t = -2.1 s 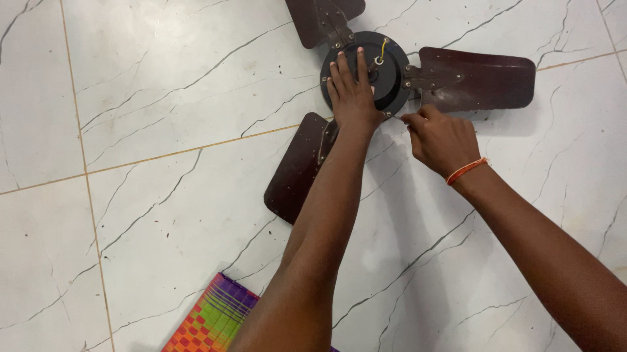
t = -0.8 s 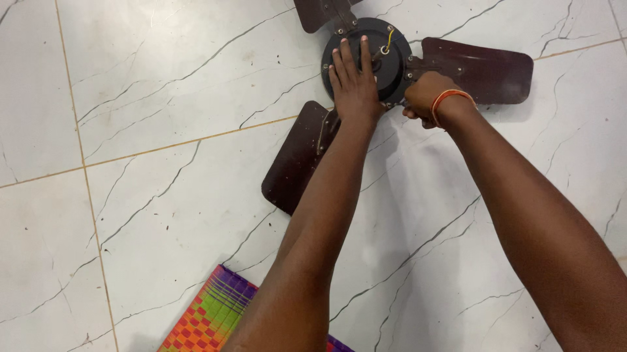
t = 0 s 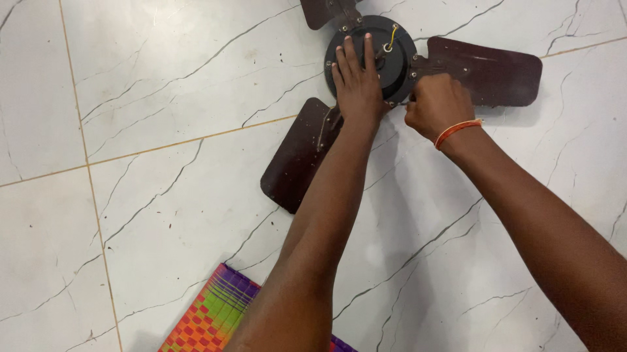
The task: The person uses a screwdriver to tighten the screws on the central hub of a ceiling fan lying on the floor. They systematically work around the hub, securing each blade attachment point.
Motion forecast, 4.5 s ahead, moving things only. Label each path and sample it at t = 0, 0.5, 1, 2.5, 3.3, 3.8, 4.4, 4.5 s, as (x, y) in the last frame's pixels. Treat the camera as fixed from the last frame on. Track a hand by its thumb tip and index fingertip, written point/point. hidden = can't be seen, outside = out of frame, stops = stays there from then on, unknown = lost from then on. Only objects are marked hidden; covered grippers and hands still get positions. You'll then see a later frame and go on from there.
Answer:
three-blade brown ceiling fan: (371, 61) (372, 59) (372, 63) (382, 52) stops
clear screwdriver with red cap: (411, 103) (410, 101) (411, 151) hidden hidden hidden hidden hidden
left hand: (386, 102)/(364, 43) (384, 100)/(365, 35) (388, 100)/(366, 40) (357, 173)/(348, 138) (347, 167)/(354, 133) (340, 168)/(347, 133) stops
right hand: (413, 106)/(418, 107) (409, 91)/(416, 108) (407, 152)/(413, 156) (414, 154)/(420, 153) (416, 146)/(421, 147) (412, 144)/(416, 146) stops

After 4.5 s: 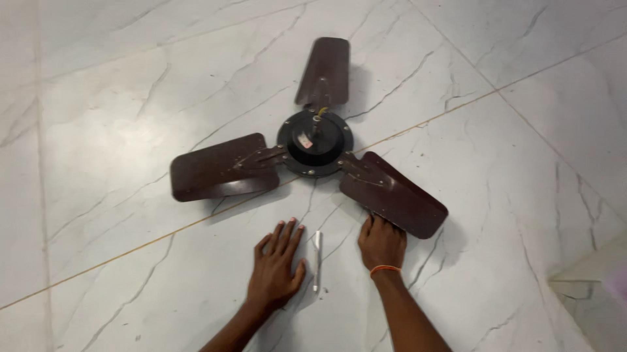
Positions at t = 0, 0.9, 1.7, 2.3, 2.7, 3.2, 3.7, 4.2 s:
clear screwdriver with red cap: hidden hidden (354, 216) (355, 216) (359, 208) (354, 209) (377, 198) (365, 182)
left hand: (302, 262)/(299, 224) (299, 260)/(293, 226) (300, 255)/(301, 224) (339, 244)/(329, 216) (335, 236)/(324, 209) (337, 237)/(328, 210) (324, 229)/(316, 201) (299, 217)/(291, 196)
right hand: (368, 218)/(373, 220) (365, 219)/(371, 217) (348, 214)/(358, 229) (349, 214)/(358, 229) (350, 210)/(359, 227) (346, 211)/(357, 225) (366, 196)/(365, 197) (366, 198)/(373, 182)

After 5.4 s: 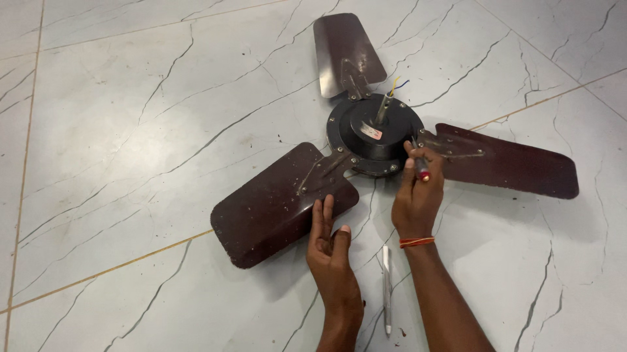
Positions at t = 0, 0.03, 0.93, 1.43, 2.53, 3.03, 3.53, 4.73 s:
three-blade brown ceiling fan: (375, 133) (376, 133) (375, 148) (377, 156) (376, 152) stops
clear screwdriver with red cap: (419, 163) (418, 164) (415, 182) (411, 185) (457, 182) (442, 179) (423, 166) (411, 158)
left hand: (345, 229)/(317, 204) (344, 229)/(317, 204) (328, 234)/(296, 210) (366, 246)/(363, 198) (379, 182)/(365, 149) (380, 182)/(366, 148) (381, 183)/(368, 149) (377, 172)/(376, 153)
right hand: (413, 159)/(415, 154) (411, 159)/(413, 155) (396, 177)/(406, 176) (400, 183)/(409, 177) (439, 178)/(438, 171) (424, 175)/(426, 162) (407, 174)/(412, 156) (389, 177)/(404, 179)

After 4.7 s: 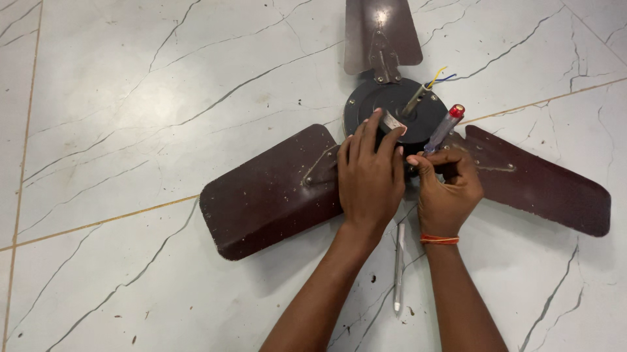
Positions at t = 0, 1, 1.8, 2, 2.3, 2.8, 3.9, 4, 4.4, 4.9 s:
three-blade brown ceiling fan: (397, 125) (394, 126) (399, 122) (402, 122) (400, 125) (402, 124) (404, 126) (405, 124) (405, 120) (411, 122)
clear screwdriver with red cap: (440, 135) (422, 134) (414, 131) (415, 133) (421, 145) (421, 144) hidden hidden (434, 145) (434, 126)
left hand: (401, 147)/(401, 125) (417, 151)/(416, 120) (423, 148)/(413, 97) (423, 147)/(416, 101) (411, 148)/(433, 105) (420, 155)/(418, 104) (431, 154)/(446, 120) (431, 153)/(446, 120) (430, 153)/(449, 112) (434, 143)/(447, 84)
right hand: (412, 154)/(429, 158) (461, 156)/(477, 140) (463, 155)/(466, 156) (458, 158)/(468, 155) (456, 157)/(469, 151) (458, 152)/(472, 148) (458, 158)/(469, 151) (458, 160)/(470, 150) (458, 152)/(472, 145) (462, 152)/(483, 136)

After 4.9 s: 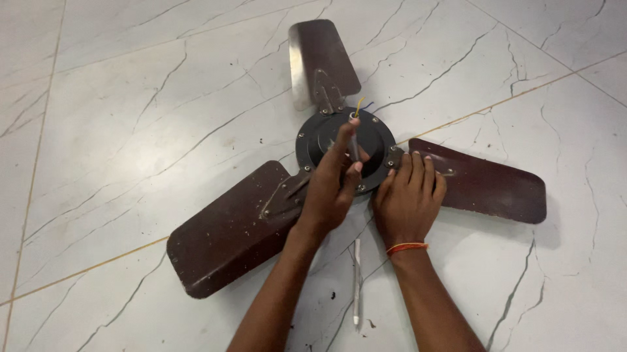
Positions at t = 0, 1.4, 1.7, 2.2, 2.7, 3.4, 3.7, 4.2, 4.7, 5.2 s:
clear screwdriver with red cap: (354, 152) (358, 148) (359, 149) (366, 145) (365, 145) (361, 142) (359, 143) (363, 145) stops
left hand: (360, 165)/(353, 117) (361, 153)/(359, 118) (355, 151)/(359, 116) (365, 151)/(371, 114) (365, 152)/(369, 113) (362, 147)/(367, 118) (366, 151)/(367, 114) (369, 151)/(372, 119) stops

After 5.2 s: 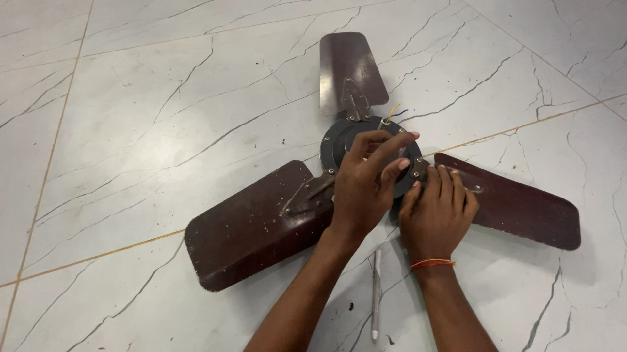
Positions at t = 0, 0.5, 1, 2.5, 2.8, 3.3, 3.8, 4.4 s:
left hand: (402, 160)/(412, 133) (406, 160)/(413, 131) (401, 162)/(409, 132) (416, 172)/(414, 132) (400, 166)/(403, 122) (403, 166)/(405, 127) (393, 165)/(406, 130) (394, 161)/(414, 132)

